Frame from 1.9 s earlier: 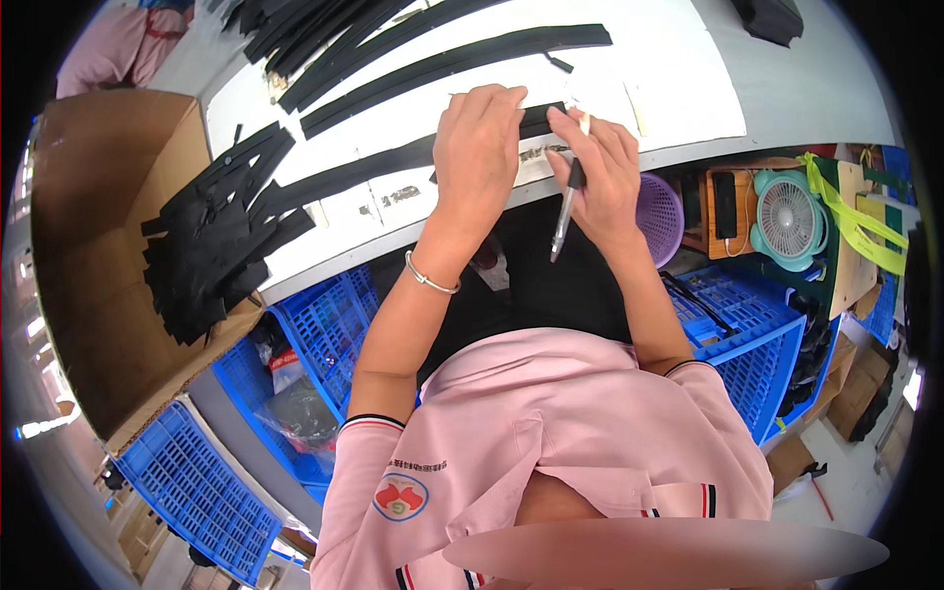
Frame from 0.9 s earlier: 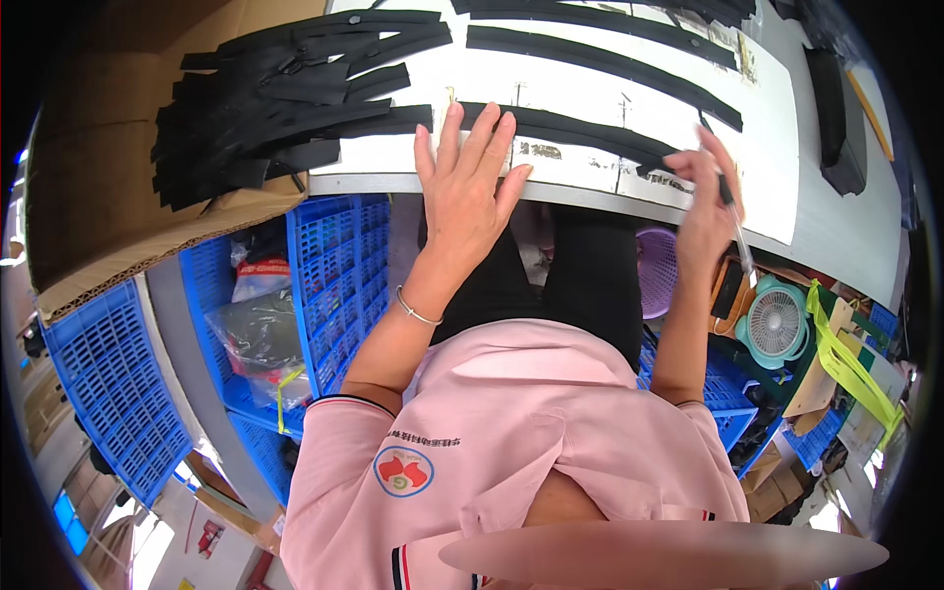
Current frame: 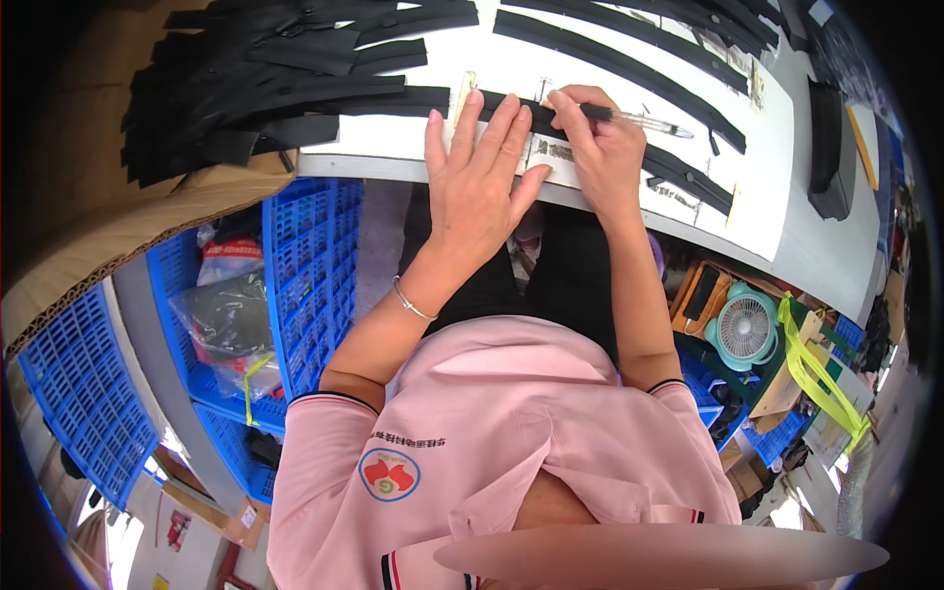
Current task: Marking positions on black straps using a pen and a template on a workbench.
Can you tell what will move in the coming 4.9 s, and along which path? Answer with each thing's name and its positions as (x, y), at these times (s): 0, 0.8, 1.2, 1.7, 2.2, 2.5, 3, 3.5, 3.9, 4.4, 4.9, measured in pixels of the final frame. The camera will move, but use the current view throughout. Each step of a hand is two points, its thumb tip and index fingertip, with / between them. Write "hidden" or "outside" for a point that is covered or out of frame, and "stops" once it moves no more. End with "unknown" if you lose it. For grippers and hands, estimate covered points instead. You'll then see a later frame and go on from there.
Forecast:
pen with black grip: (619, 117) (717, 168) (697, 158) (686, 156) (683, 155) (734, 195) (748, 198) (738, 196) (734, 190) (758, 226) (756, 214)
black zipper strap: (614, 143) (608, 142) (610, 142) (611, 145) (615, 146) (620, 145) (630, 151) (625, 154) (624, 153) (619, 132) (631, 55)
left hand: (540, 170)/(525, 113) (532, 168)/(521, 118) (528, 169)/(518, 116) (618, 156)/(623, 145) (616, 155)/(621, 147) (609, 153)/(615, 144) (667, 182)/(674, 174) (679, 186)/(684, 180) (680, 185)/(684, 179) (666, 202)/(679, 159) (534, 46)/(542, 10)
right hand: (556, 99)/(554, 112) (673, 135)/(660, 138) (654, 133)/(644, 145) (646, 133)/(642, 142) (638, 145)/(634, 158) (692, 166)/(678, 168) (720, 169)/(706, 173) (713, 169)/(701, 177) (704, 176)/(696, 188) (737, 195)/(725, 193) (737, 184)/(724, 182)

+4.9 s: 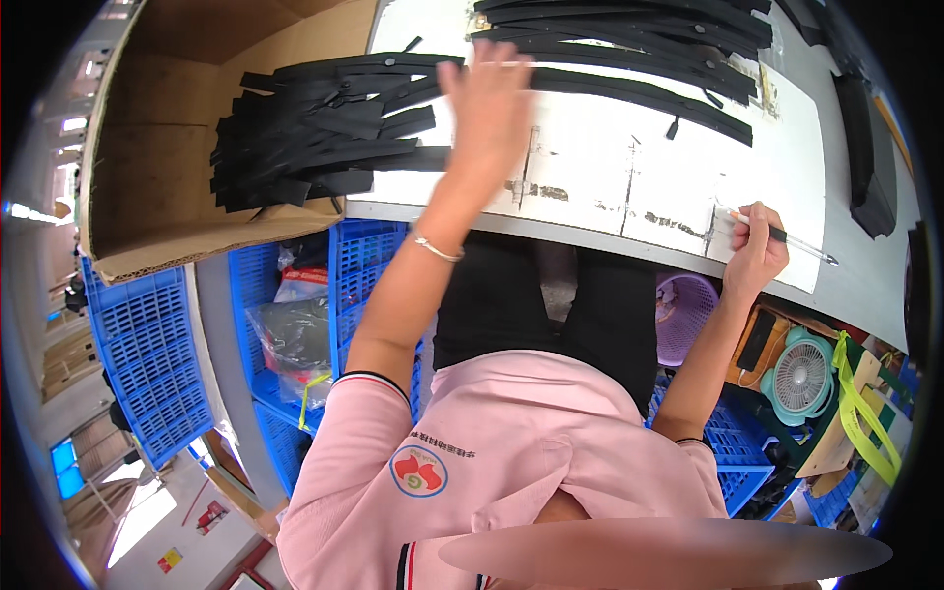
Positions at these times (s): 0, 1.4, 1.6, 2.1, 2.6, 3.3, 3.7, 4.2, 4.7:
pen with black grip: (782, 236) (621, 144) (658, 236) (716, 274) (726, 274) (616, 146) (603, 150) (599, 155) (707, 184)
black zipper strap: (619, 88) (643, 94) (618, 104) stops
black zipper strap: hidden (553, 165) (564, 166) (615, 181) (611, 175) stops
left hand: (529, 98)/(529, 63) (631, 202)/(642, 181) (644, 203)/(658, 180) (618, 230)/(619, 175) (531, 209)/(498, 154) (536, 210)/(508, 154) (538, 212)/(516, 156) (537, 210)/(515, 156) (529, 208)/(509, 157)
right hand: (757, 205)/(744, 206) (620, 124)/(623, 102) (669, 204)/(686, 183) (725, 240)/(740, 220) (731, 239)/(744, 221) (565, 137)/(557, 144) (551, 146)/(549, 154) (543, 163)/(549, 177) (663, 164)/(650, 176)

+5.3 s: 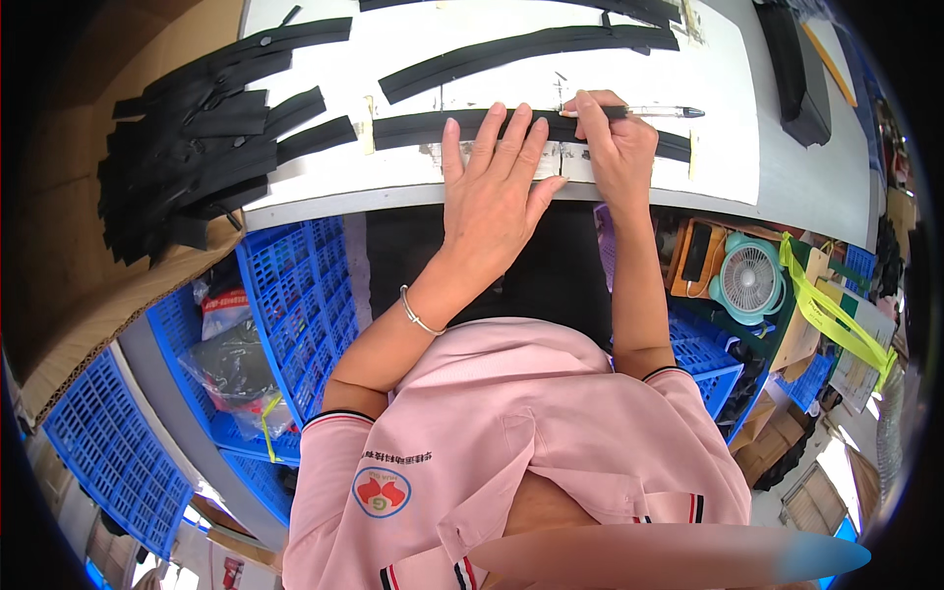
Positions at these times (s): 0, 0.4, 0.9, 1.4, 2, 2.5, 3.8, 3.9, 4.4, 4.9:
pen with black grip: (634, 112) (625, 112) (674, 134) (705, 135) (684, 129) (683, 128) (712, 146) (711, 155) (636, 213) (660, 204)
black zipper strap: (533, 125) (534, 124) (540, 122) (558, 125) (553, 126) (548, 123) (533, 29) stops
black zipper strap: hidden hidden hidden hidden hidden hidden (268, 159) (334, 149) (467, 120) (539, 120)
left hand: (555, 182)/(545, 124) (550, 178)/(541, 123) (539, 178)/(532, 127) (589, 164)/(585, 118) (628, 145)/(628, 132) (626, 142)/(631, 129) (356, 122)/(354, 116) (449, 109)/(447, 101) (610, 136)/(612, 122) (534, 160)/(533, 122)
right hand: (579, 99)/(573, 119) (572, 113)/(566, 128) (623, 126)/(608, 137) (675, 115)/(655, 123) (650, 114)/(638, 124) (649, 124)/(638, 133) (681, 118)/(662, 120) (682, 120)/(668, 109) (638, 171)/(652, 148) (666, 173)/(678, 151)

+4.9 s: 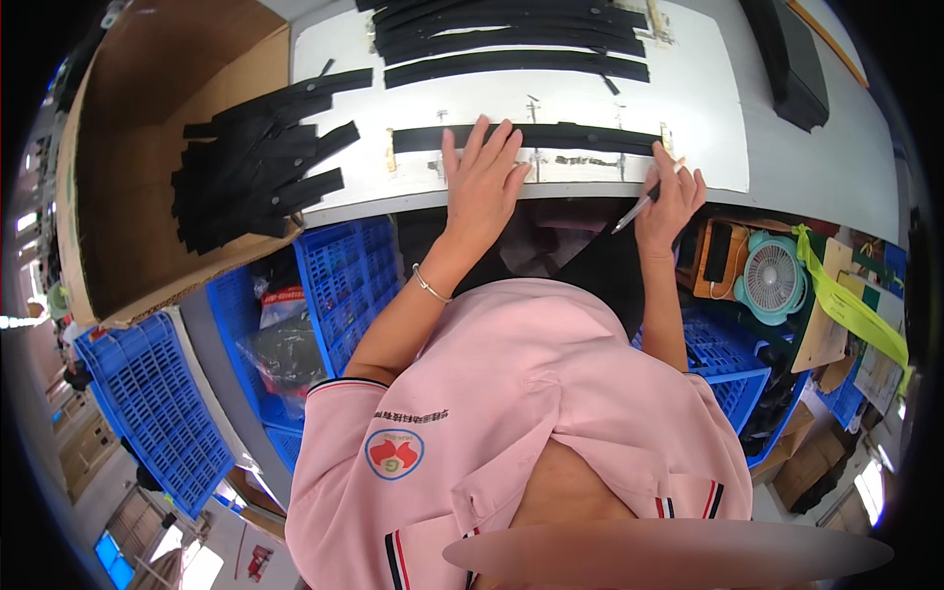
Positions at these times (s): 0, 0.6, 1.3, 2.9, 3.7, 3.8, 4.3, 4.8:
pen with black grip: (647, 199) (655, 194) (508, 118) (596, 121) (590, 125) (587, 125) (657, 136) (675, 135)
left hand: (525, 169)/(520, 138) (476, 182)/(450, 143) (486, 182)/(438, 138) (479, 182)/(432, 141) (528, 150)/(526, 143) (529, 150)/(526, 141) (525, 150)/(524, 141) (552, 148)/(551, 137)
right hand: (652, 171)/(658, 149) (661, 173)/(662, 147) (464, 123)/(468, 128) (554, 116)/(556, 128) (550, 125)/(552, 136) (548, 126)/(552, 137) (618, 124)/(606, 130) (641, 119)/(631, 128)

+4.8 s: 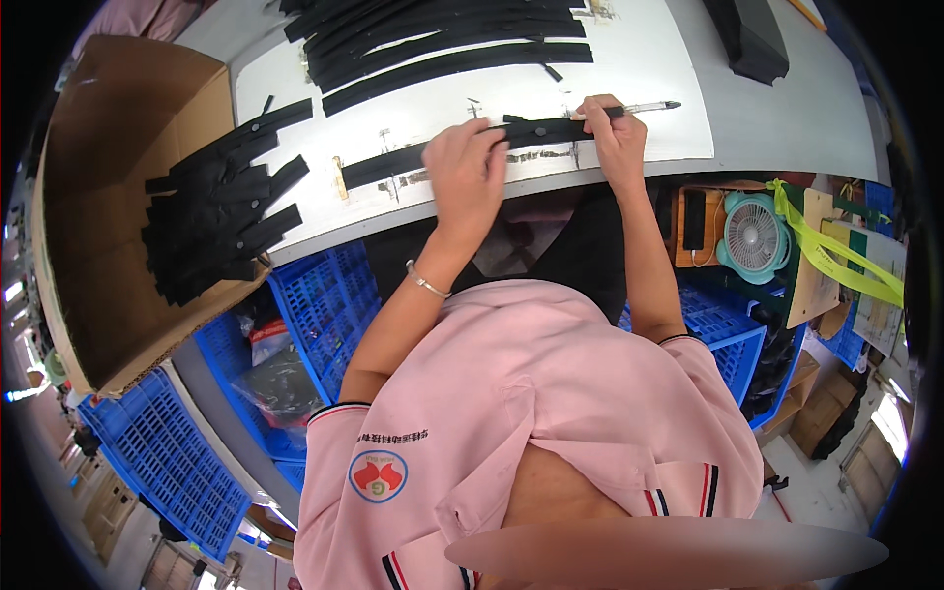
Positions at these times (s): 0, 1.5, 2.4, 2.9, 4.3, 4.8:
pen with black grip: (625, 111) (652, 125) (643, 120) (575, 184) (449, 117) (445, 119)
black zipper strap: (475, 143) (468, 100) (458, 74) hidden hidden hidden
black zipper strap: hidden hidden (254, 148) (438, 149) (471, 141) (469, 141)
left hand: (499, 147)/(496, 137) (539, 115)/(532, 80) (353, 109)/(342, 102) (531, 147)/(530, 118) (427, 190)/(390, 160) (426, 190)/(391, 161)
right hand: (587, 101)/(579, 111) (616, 105)/(601, 110) (606, 96)/(594, 93) (566, 149)/(567, 127) (405, 140)/(414, 144) (403, 144)/(410, 144)

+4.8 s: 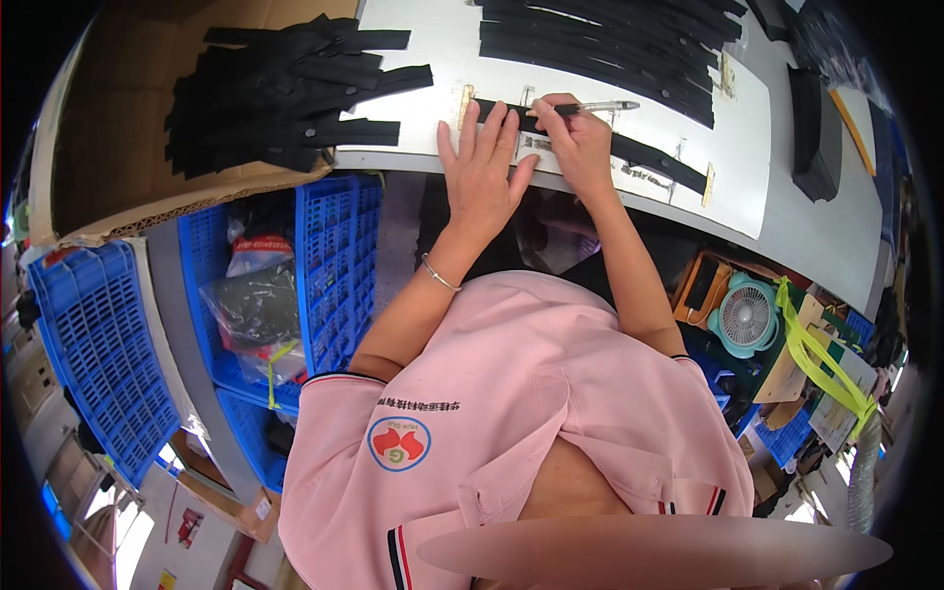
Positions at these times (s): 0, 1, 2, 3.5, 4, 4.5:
pen with black grip: (584, 108) (658, 138) (643, 136) (706, 178) (724, 195) (728, 191)
black zipper strap: (596, 137) (590, 137) (588, 139) (583, 139) (587, 138) (600, 72)
left hand: (531, 160)/(514, 117) (522, 159)/(510, 117) (591, 151)/(595, 142) (658, 172)/(660, 165) (640, 182)/(650, 150) (559, 101)/(577, 72)
right hand: (537, 108)/(536, 112) (621, 125)/(618, 129) (609, 136)/(608, 141) (677, 166)/(672, 170) (698, 171)/(689, 172) (706, 166)/(696, 163)

